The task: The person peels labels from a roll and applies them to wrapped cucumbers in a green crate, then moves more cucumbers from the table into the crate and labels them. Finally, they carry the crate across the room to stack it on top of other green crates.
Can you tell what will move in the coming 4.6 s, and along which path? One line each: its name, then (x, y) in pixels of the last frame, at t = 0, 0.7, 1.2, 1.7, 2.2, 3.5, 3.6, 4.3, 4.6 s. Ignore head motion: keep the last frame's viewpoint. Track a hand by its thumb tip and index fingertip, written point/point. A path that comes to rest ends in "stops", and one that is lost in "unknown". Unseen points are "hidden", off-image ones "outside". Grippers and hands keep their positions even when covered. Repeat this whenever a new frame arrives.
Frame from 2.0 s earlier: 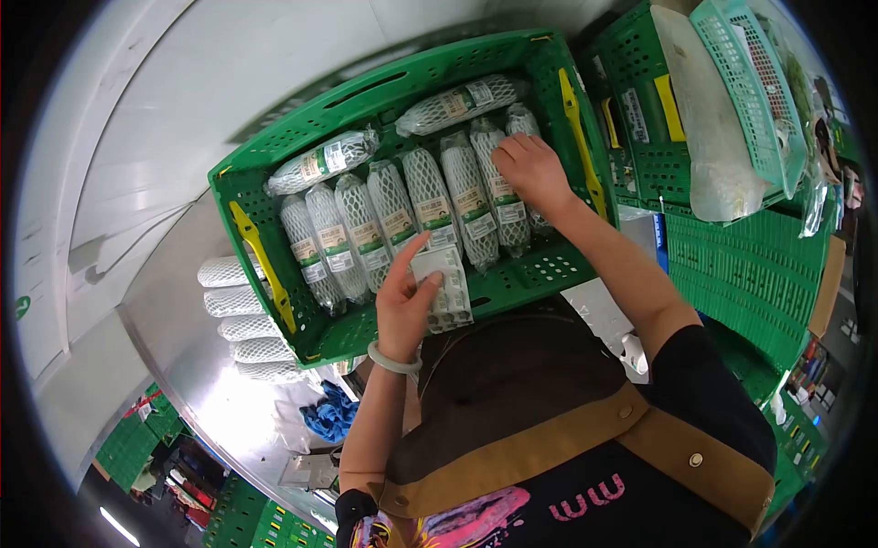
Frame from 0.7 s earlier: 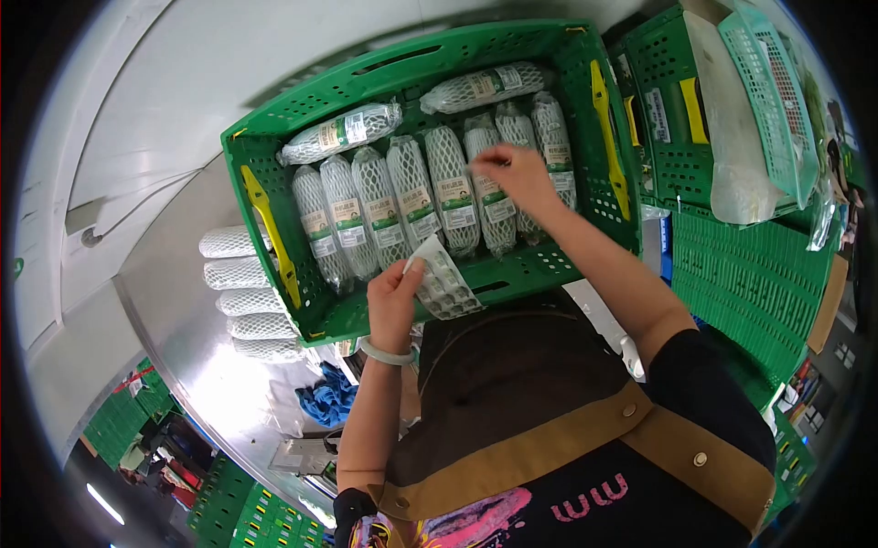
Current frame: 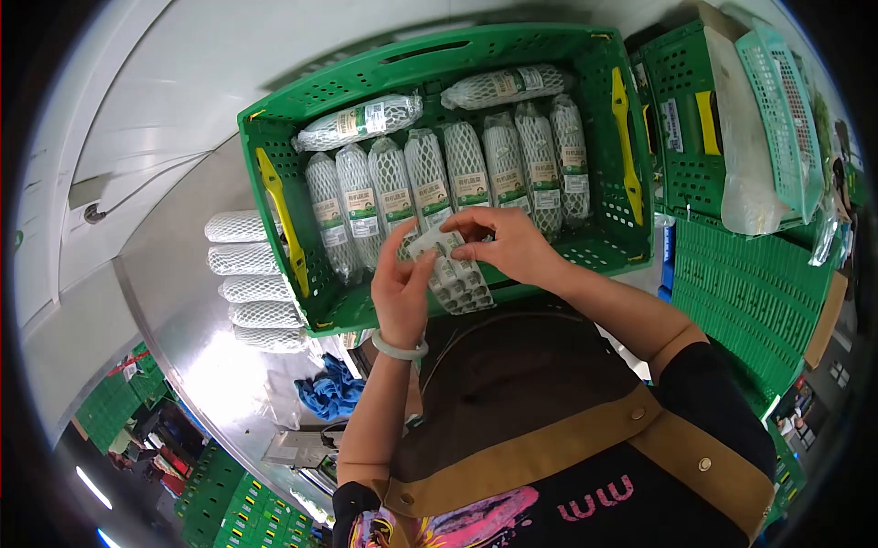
sheet of small round stickers: (454, 274) (439, 285) (431, 309) (402, 300) (406, 295) (390, 312) (373, 311) (373, 305) (367, 308)
left hand: (429, 257)/(413, 225) (419, 266)/(420, 265) (411, 296)/(413, 297) (377, 287)/(375, 292) (366, 288)/(367, 293) (340, 307)/(338, 313) (328, 309)/(324, 316) (317, 304)/(311, 313) (305, 307)/(304, 315)
right hand: (457, 256)/(450, 232) (438, 262)/(448, 246) (442, 203)/(448, 200) (447, 164)/(458, 153) (387, 173)/(397, 155) (334, 259)/(344, 245) (341, 207)/(352, 197) (316, 182)/(316, 171) (321, 129)/(314, 124)

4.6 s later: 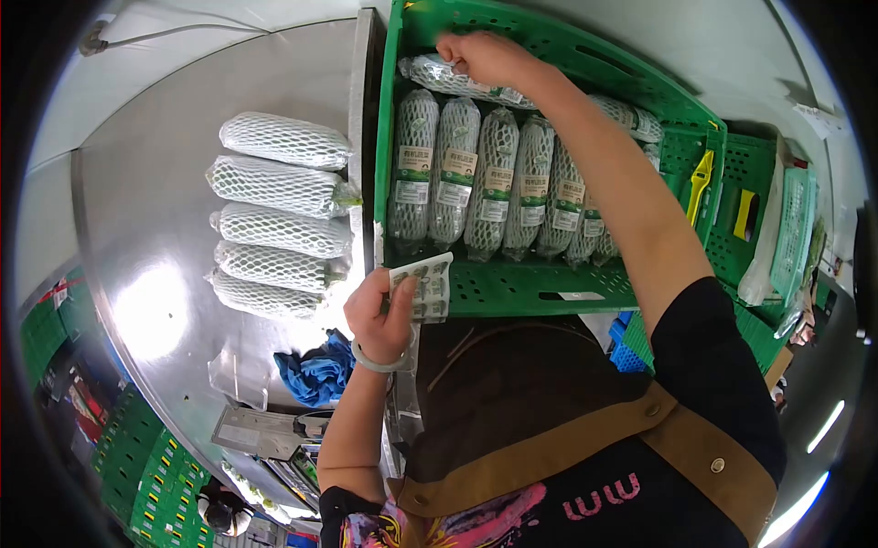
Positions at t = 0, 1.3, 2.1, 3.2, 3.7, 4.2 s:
sheet of small round stickers: (425, 288) (467, 284) (590, 449) (525, 454) stops
strip of green and white product labels: hidden hidden (459, 465) (352, 427) (326, 440) (308, 423)
left hand: (409, 279)/(402, 289) (524, 229)/(515, 239) outside (361, 409)/(345, 397) (332, 429)/(334, 443) (309, 417)/(299, 411)
right hand: (458, 66)/(455, 57) (602, 198)/(607, 191) (587, 134)/(585, 122) (379, 422)/(383, 408) (252, 345)/(248, 335) (273, 357)/(262, 350)

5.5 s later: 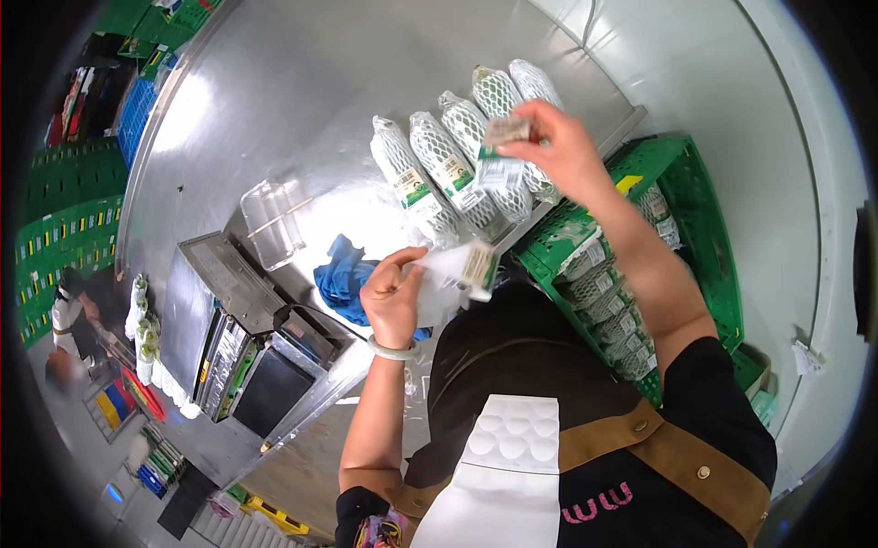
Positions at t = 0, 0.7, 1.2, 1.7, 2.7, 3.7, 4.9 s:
sheet of small round stickers: (505, 469) (505, 469) (505, 469) (505, 469) (505, 469) (434, 495) (373, 316)
strip of green and white product labels: (461, 269) (472, 274) (466, 274) (481, 264) (490, 284) (486, 284) (482, 279)
left hand: (425, 270)/(408, 290) (449, 270)/(447, 274) (450, 263)/(435, 281) (462, 260)/(466, 253) (487, 285)/(489, 271) (422, 542)/(435, 528) (361, 282)/(364, 289)
right hand: (494, 168)/(494, 146) (483, 279)/(478, 260) (538, 144)/(528, 114) (490, 277)/(485, 252) (560, 146)/(558, 112) (483, 291)/(496, 276) (395, 166)/(405, 164)

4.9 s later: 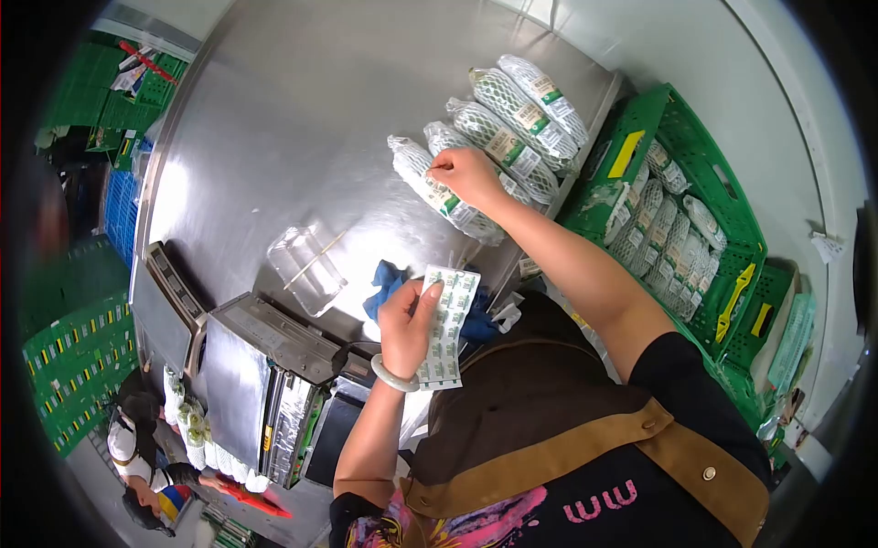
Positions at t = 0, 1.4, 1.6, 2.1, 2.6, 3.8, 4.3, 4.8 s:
sheet of small round stickers: (444, 326) (444, 295) (444, 289) (439, 289) (446, 290) (418, 225) hidden hidden
cucumber in white foam net: (545, 99) (545, 99) (545, 99) (545, 99) (545, 99) (545, 99) (545, 99) (531, 78)
cucumber in white foam net: (442, 190) (442, 190) (442, 190) (442, 190) (442, 190) (442, 190) (442, 190) (420, 171)
left hand: (437, 289)/(439, 296) (428, 245)/(431, 251) (419, 244)/(424, 245) (415, 242)/(418, 254) (437, 253)/(437, 260) (418, 189)/(407, 158) (542, 133)/(527, 93) (492, 139)/(463, 105)
right hand: (430, 176)/(437, 173) (445, 243)/(448, 224) (442, 247)/(447, 229) (443, 247)/(452, 238) (444, 226)/(448, 214) (527, 74)/(531, 61) (533, 65)/(543, 65) (523, 96)/(546, 72)

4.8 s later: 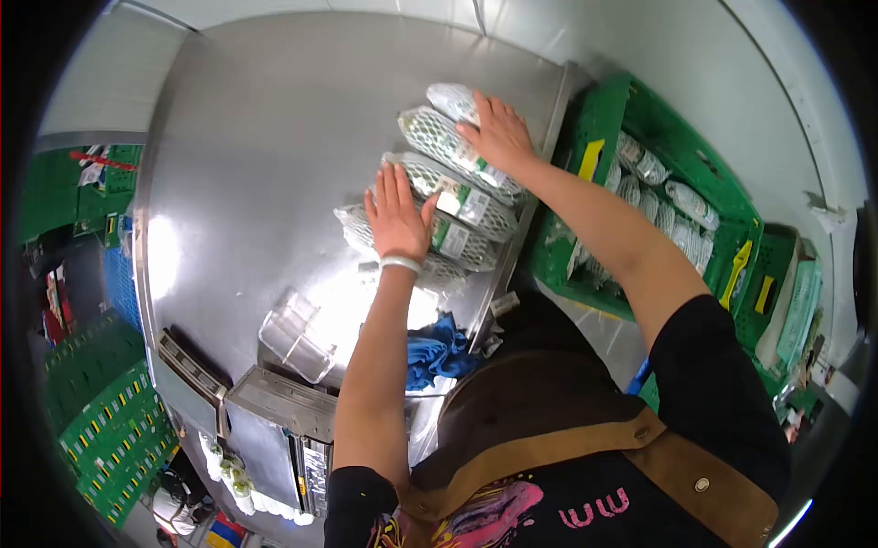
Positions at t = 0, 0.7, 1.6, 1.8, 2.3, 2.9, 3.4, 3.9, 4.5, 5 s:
green plastic crate with yellow handles: (648, 212) (648, 212) (648, 212) (648, 212) (648, 212) (648, 212) (648, 212) (648, 212) (662, 321) (660, 404)
cucumber in white foam net: (464, 107) (479, 135) (464, 197) (579, 222) (680, 256) (670, 254) stops
cucumber in white foam net: (458, 152) (460, 167) (417, 237) (521, 241) (675, 248) (649, 243) stops
cucumber in white foam net: (454, 196) (444, 200) (372, 245) (459, 243) (675, 230) (638, 231) stops
cucumber in white foam net: (446, 236) (425, 230) hidden hidden (667, 246) (676, 226) stops
cucumber in white foam net: (370, 238) (391, 248) (340, 294) (362, 295) (628, 228) (585, 202) (582, 195) (541, 439) stops
left hand: (430, 196)/(392, 167) (410, 255)/(405, 241) (344, 327)/(368, 276) (389, 367)/(423, 282) (650, 251)/(652, 237) (622, 219)/(601, 205) (622, 220)/(599, 195) (621, 241)/(629, 217) unknown
right hand: (459, 129)/(480, 93) (471, 158)/(475, 126) (484, 240)/(462, 202) (611, 290)/(578, 223) (705, 271)/(682, 252) (693, 269)/(708, 254) (656, 282)/(658, 264) (706, 299)/(710, 287) unknown

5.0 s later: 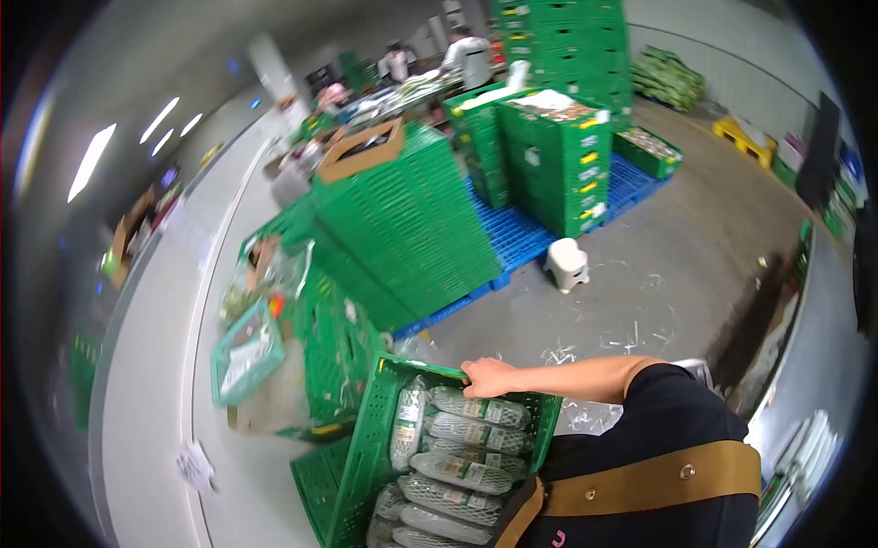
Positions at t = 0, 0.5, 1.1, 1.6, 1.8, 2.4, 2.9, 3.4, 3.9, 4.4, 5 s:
green plastic crate with yellow handles: (439, 473) (588, 345) (678, 223) (689, 169) (690, 161) (674, 150) (639, 164) (623, 160) (622, 158) (622, 158) hidden

